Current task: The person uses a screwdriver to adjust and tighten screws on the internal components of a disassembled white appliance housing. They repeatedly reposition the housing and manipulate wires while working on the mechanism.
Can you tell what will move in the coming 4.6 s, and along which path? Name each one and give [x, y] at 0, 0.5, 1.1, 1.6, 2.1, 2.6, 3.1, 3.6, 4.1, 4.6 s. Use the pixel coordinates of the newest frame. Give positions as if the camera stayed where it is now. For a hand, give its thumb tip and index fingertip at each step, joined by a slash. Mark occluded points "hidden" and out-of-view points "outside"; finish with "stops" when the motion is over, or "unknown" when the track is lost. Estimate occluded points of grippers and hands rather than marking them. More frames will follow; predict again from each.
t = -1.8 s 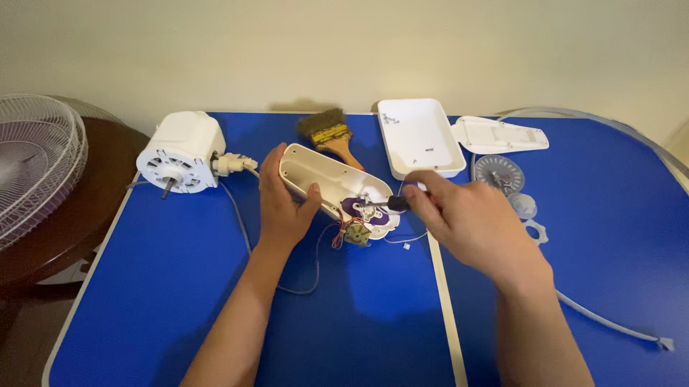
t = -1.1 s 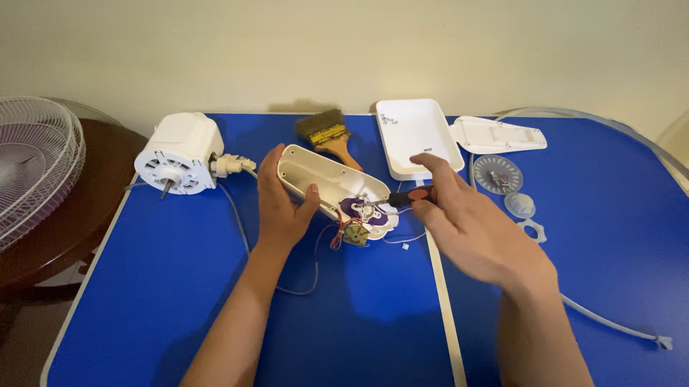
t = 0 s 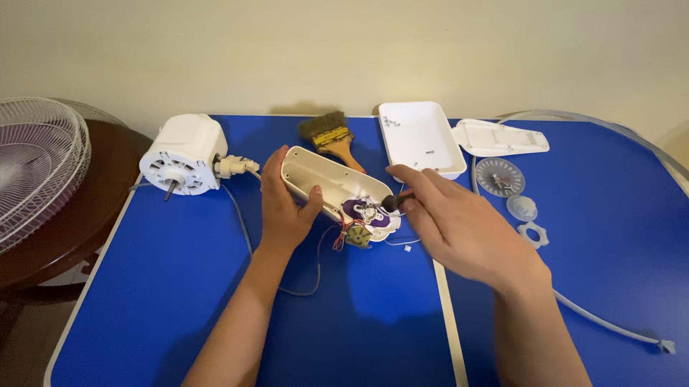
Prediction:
black and red screwdriver: [391, 203] [391, 204] [389, 202] [384, 203] [423, 185] [440, 188] [409, 192] stops
tiny white plastic piece: [408, 248] [408, 248] [408, 248] [408, 248] [408, 248] [408, 248] [408, 248] [408, 248] [405, 243] [405, 235]
left hand: [317, 188]/[281, 150] [317, 188]/[280, 151] [319, 187]/[281, 150] [318, 188]/[281, 151] [316, 190]/[279, 152] [316, 188]/[278, 151] [313, 188]/[279, 149] [312, 188]/[280, 149] [313, 187]/[279, 148] [302, 185]/[276, 149]
right hand: [409, 201]/[396, 167] [405, 197]/[407, 172] [404, 206]/[415, 196] [391, 199]/[407, 193] [464, 166]/[460, 164] [477, 199]/[467, 187] [433, 217]/[426, 198] [414, 247]/[410, 233] [409, 252]/[407, 243] [423, 233]/[420, 221]

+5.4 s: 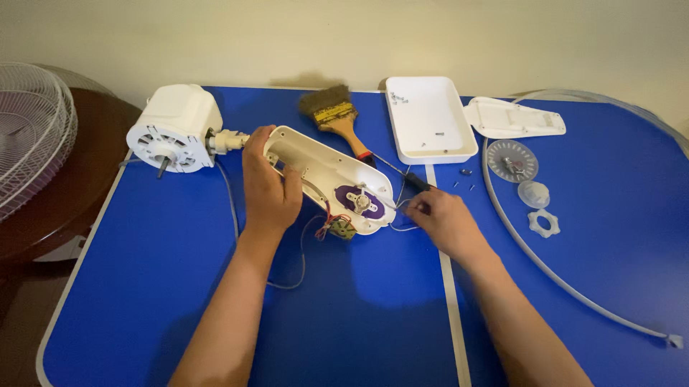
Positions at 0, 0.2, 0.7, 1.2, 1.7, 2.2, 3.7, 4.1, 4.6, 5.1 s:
tiny white plastic piece: [405, 210] [404, 201] [371, 202] [368, 198] [365, 197] hidden hidden [382, 197] [360, 205] [360, 199]
right hand: [408, 213]/[411, 208] [410, 203]/[414, 201] [374, 205]/[377, 199] [370, 205]/[372, 200] [370, 202]/[369, 199] [375, 201]/[370, 193] [361, 209]/[363, 207] [386, 201]/[387, 192] [364, 211]/[364, 202] [366, 206]/[367, 196]

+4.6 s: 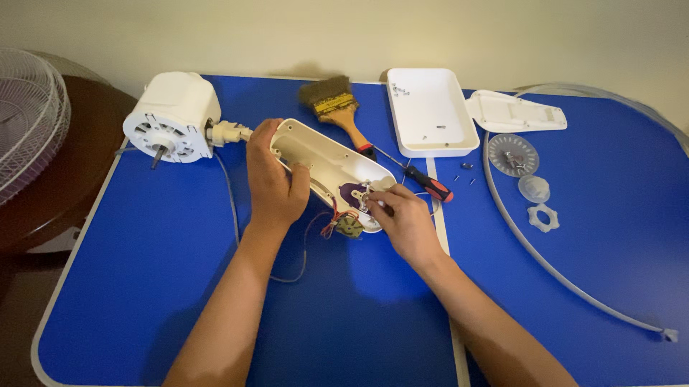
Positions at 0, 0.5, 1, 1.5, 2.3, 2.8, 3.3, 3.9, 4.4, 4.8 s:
tiny white plastic piece: [366, 199] [366, 193] [389, 191] [390, 190] [380, 199] [381, 203] [376, 201] [369, 204] stops
right hand: [370, 205]/[369, 196] [372, 200]/[373, 190] [385, 200]/[378, 183] [389, 200]/[389, 177] [387, 204]/[384, 196] [388, 210]/[386, 201] [383, 208]/[379, 198] [375, 212]/[370, 199] stops

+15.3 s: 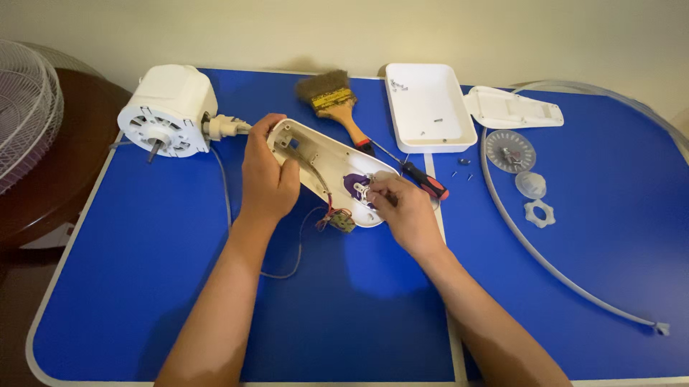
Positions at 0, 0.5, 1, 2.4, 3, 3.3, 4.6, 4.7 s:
black and red screwdriver: [408, 168] [408, 168] [408, 168] [490, 159] [421, 178] [423, 179] [390, 180] [412, 188]
white plastic fan housing: [331, 171] [333, 172] [334, 171] [342, 164] stops
left hand: [285, 157]/[278, 119] [284, 154]/[280, 117] [284, 147]/[282, 114] [293, 128]/[292, 105] stops
right hand: [371, 196]/[372, 189] [402, 180]/[405, 171] [387, 194]/[387, 177] [534, 159]/[528, 159] [450, 166]/[453, 165] [452, 168]/[456, 167] [397, 175]/[422, 157] [435, 169]/[464, 160]

